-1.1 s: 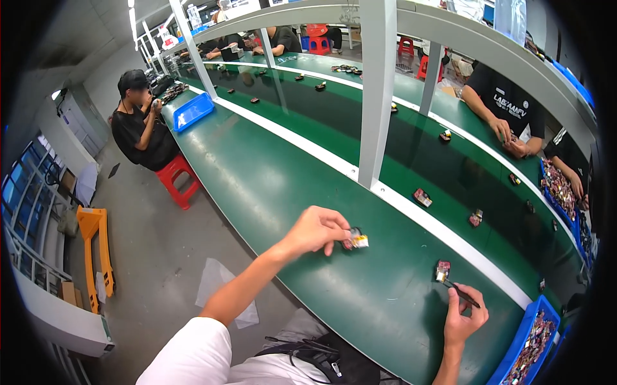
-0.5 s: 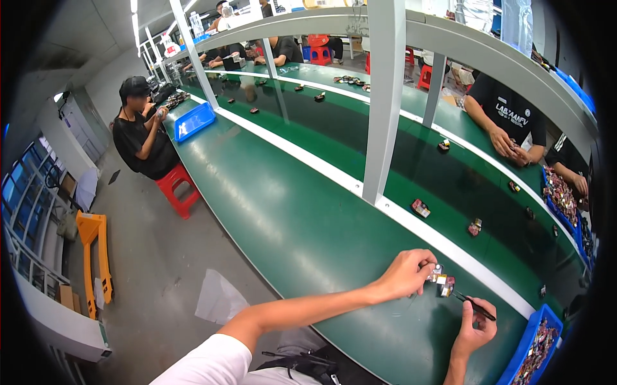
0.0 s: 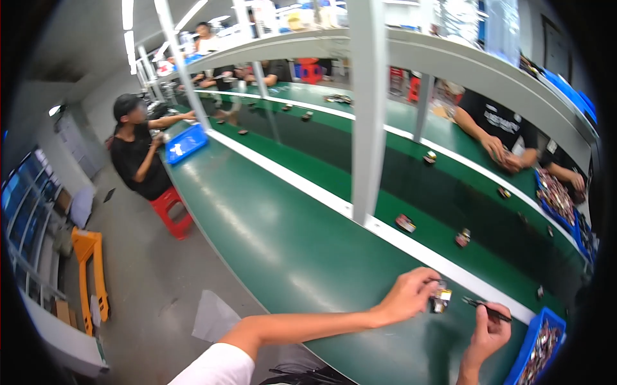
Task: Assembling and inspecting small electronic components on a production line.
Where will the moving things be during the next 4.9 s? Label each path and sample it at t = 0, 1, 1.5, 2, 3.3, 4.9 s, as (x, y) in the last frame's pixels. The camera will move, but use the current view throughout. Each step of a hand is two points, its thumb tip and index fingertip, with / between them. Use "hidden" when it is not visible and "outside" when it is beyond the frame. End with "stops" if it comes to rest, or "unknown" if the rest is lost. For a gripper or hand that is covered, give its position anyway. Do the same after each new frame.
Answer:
black tweezers: (488, 309) (458, 331) (462, 328) (468, 328) (482, 347) (502, 340)
small black electronic module with battery: (440, 296) (436, 317) (442, 320) (449, 321) (461, 335) (488, 267)
left hand: (433, 282)/(436, 278) (428, 314)/(436, 305) (435, 318)/(444, 308) (441, 321)/(451, 311) (459, 332)/(469, 322) (491, 262)/(490, 258)
right hand: (479, 307)/(486, 305) (445, 330)/(454, 328) (453, 328)/(457, 325) (458, 329)/(462, 326) (470, 343)/(475, 342) (495, 336)/(504, 334)

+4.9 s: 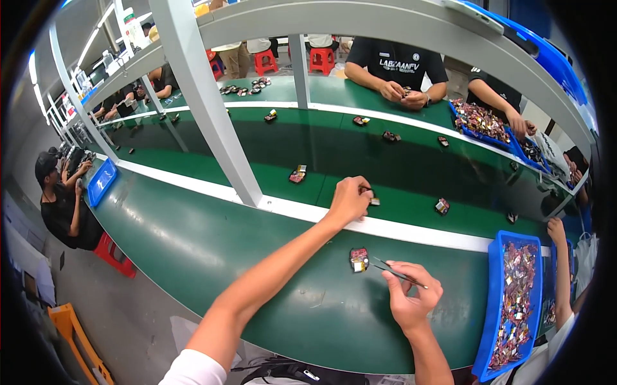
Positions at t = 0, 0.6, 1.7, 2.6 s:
black tweezers: (398, 274) (384, 281) (379, 284) (391, 281)
small black electronic module with battery: (370, 198) (352, 191) stops
small black electronic module with battery: (298, 174) (295, 173) (342, 273) (357, 275)
left hand: (370, 193)/(369, 190) (292, 173)/(282, 174) (336, 270)/(338, 264) (347, 275)/(350, 267)
right hand: (386, 271)/(396, 267) (372, 278)/(379, 276) (361, 284)/(369, 279) (375, 283)/(379, 279)

